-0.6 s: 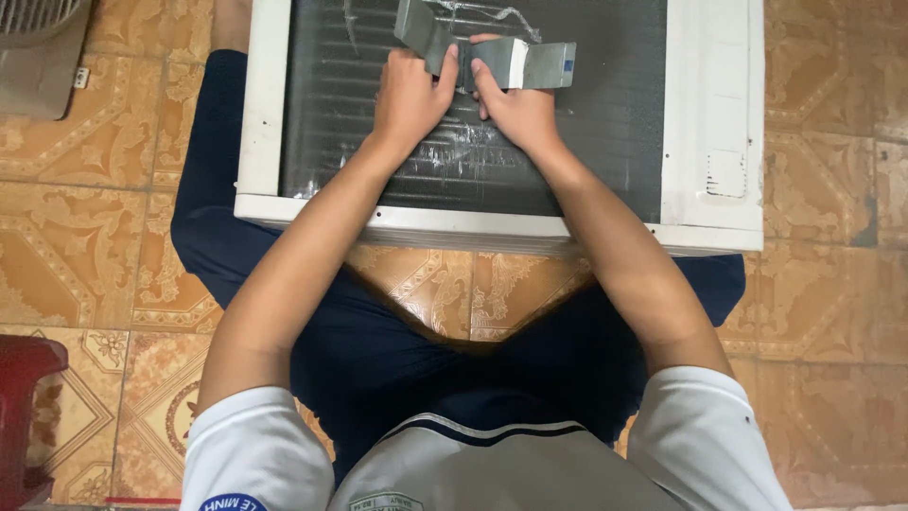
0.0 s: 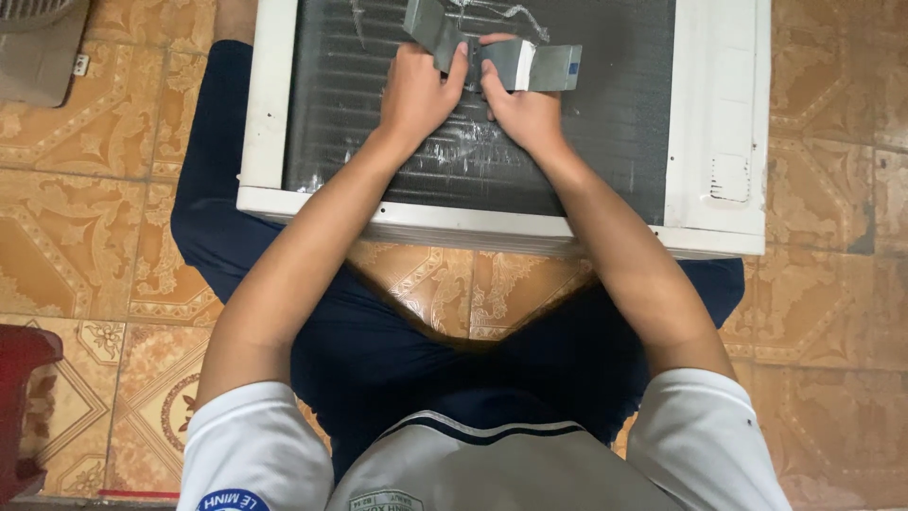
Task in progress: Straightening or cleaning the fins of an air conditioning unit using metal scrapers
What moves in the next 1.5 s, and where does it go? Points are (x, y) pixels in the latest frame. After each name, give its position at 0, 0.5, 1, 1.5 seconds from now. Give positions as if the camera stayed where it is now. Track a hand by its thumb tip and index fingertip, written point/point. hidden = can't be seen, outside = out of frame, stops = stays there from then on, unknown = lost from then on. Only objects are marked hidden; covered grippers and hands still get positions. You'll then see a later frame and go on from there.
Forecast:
left hand: (460, 52)/(449, 69) (464, 55)/(446, 83) stops

